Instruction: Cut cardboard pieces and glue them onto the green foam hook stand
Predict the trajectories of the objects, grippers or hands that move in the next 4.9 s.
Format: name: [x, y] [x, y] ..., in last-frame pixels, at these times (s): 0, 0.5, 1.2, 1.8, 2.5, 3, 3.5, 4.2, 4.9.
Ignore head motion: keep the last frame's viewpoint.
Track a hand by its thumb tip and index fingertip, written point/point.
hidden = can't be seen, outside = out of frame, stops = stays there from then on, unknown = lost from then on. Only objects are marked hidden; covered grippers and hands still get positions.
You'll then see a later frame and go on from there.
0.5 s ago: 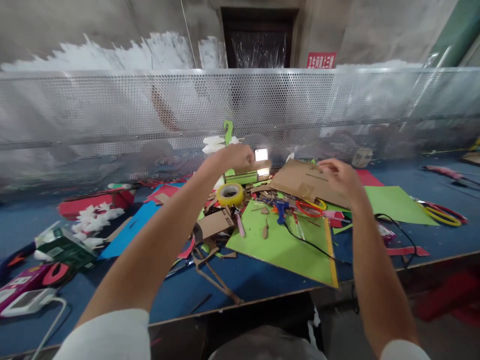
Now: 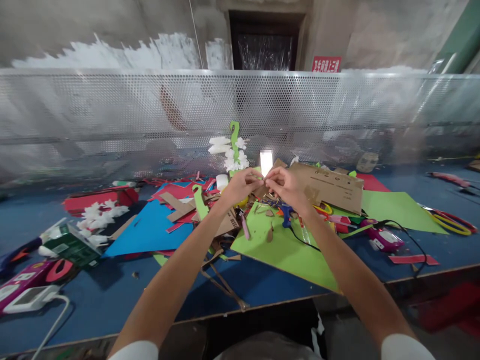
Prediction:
small cardboard strip: [261, 182] [260, 186] [265, 177] [262, 177] [262, 187] [260, 188] [261, 193] [273, 197] [255, 188]
green foam hook stand with cardboard base: [201, 206] [201, 206] [201, 206] [201, 206] [203, 209] [202, 209] [202, 201] [192, 187] [204, 201]
left hand: [264, 184]/[262, 180] [267, 192]/[261, 184] [262, 185]/[254, 180] [260, 186]/[259, 186] [204, 192]/[209, 190] [203, 199]/[198, 192] [206, 200]/[195, 189] [214, 185]/[211, 182] [235, 195]/[232, 190]
right hand: [263, 181]/[266, 180] [259, 191]/[258, 191] [276, 175]/[276, 180] [264, 184]/[264, 186] [264, 194]/[259, 192] [262, 210]/[253, 192] [261, 203]/[259, 192] [277, 189]/[270, 187] [256, 184]/[261, 181]

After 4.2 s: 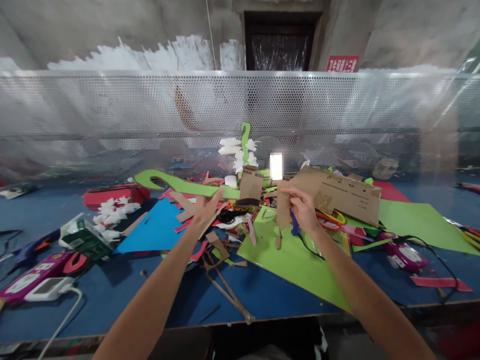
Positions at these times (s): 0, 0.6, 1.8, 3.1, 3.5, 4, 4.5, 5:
small cardboard strip: [283, 203] [265, 193] [267, 192] [268, 193] [268, 193] [271, 192] [267, 193] [249, 188]
green foam hook stand with cardboard base: [201, 189] [213, 203] [215, 200] [216, 203] [214, 199] [222, 196] [220, 204] [233, 213]
left hand: [223, 188]/[220, 184] [244, 198]/[241, 193] [247, 199]/[244, 193] [246, 199]/[242, 195] [245, 197]/[240, 192] [231, 198]/[224, 199] [224, 204]/[214, 210] [242, 191]/[238, 188]
right hand: [288, 195]/[280, 192] [266, 188]/[271, 185] [267, 187]/[273, 189] [267, 189]/[274, 191] [269, 188]/[275, 191] [274, 188]/[279, 188] [270, 194]/[273, 187] [251, 198]/[256, 196]

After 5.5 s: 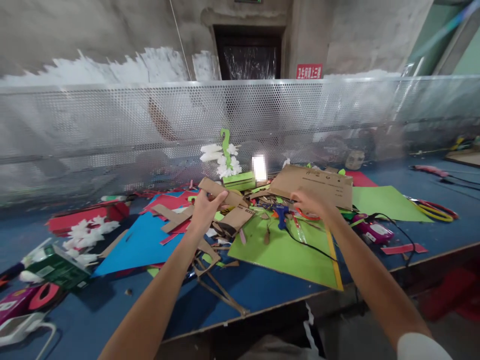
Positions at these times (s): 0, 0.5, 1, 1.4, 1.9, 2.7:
small cardboard strip: [221, 193] [218, 189] [221, 187] [230, 175] [233, 171] [234, 172]
orange and yellow scissors: [305, 212] [302, 208] [296, 203] [289, 197] [269, 199] [270, 202]
left hand: [230, 191]/[220, 189] [231, 194]/[217, 184] [231, 194]/[218, 186] [239, 180]/[223, 169] [245, 177]/[237, 176] [245, 179]/[237, 177]
right hand: [292, 206]/[289, 203] [304, 210]/[302, 200] unknown

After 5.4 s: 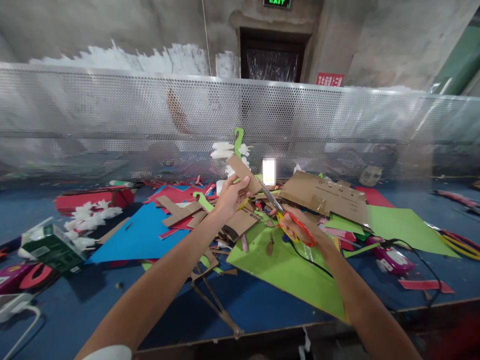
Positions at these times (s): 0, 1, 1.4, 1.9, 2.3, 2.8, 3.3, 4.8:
small cardboard strip: [245, 175] [253, 180] [253, 179] [254, 181] [260, 181] [267, 191] [251, 178] [248, 173]
orange and yellow scissors: hidden [284, 214] [283, 213] [282, 216] [291, 209] [303, 200] [293, 203] [284, 211]
left hand: [253, 178]/[247, 176] [263, 185]/[257, 184] [262, 184]/[257, 184] [263, 184]/[255, 187] [264, 191]/[263, 187] [267, 193]/[266, 189] [265, 183]/[260, 182] [262, 183]/[256, 178]

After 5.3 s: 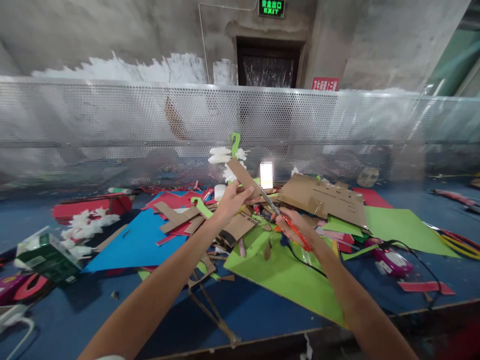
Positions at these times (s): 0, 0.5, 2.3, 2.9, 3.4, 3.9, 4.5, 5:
small cardboard strip: [244, 178] [244, 178] [252, 185] [253, 186] [253, 183] [253, 196] [257, 207] [247, 225]
orange and yellow scissors: [280, 214] [279, 215] hidden [280, 219] [294, 210] [303, 231] [312, 233] [312, 233]
left hand: [258, 187]/[253, 184] [258, 187]/[252, 185] [262, 189]/[259, 191] [263, 189]/[259, 193] [259, 186]/[258, 193] [255, 204]/[252, 205] [218, 208]/[210, 205] [210, 207]/[205, 205]

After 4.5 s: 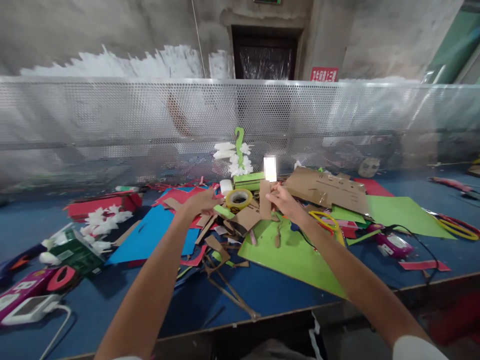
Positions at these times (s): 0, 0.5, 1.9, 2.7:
small cardboard strip: [265, 199] [256, 216] [264, 198] [265, 197]
left hand: [227, 201]/[219, 199] [220, 201]/[214, 199] [247, 204]/[245, 201] [248, 203]/[243, 198]
right hand: [263, 195]/[268, 193] [254, 219]/[254, 205] [261, 199]/[267, 202] [263, 198]/[270, 200]

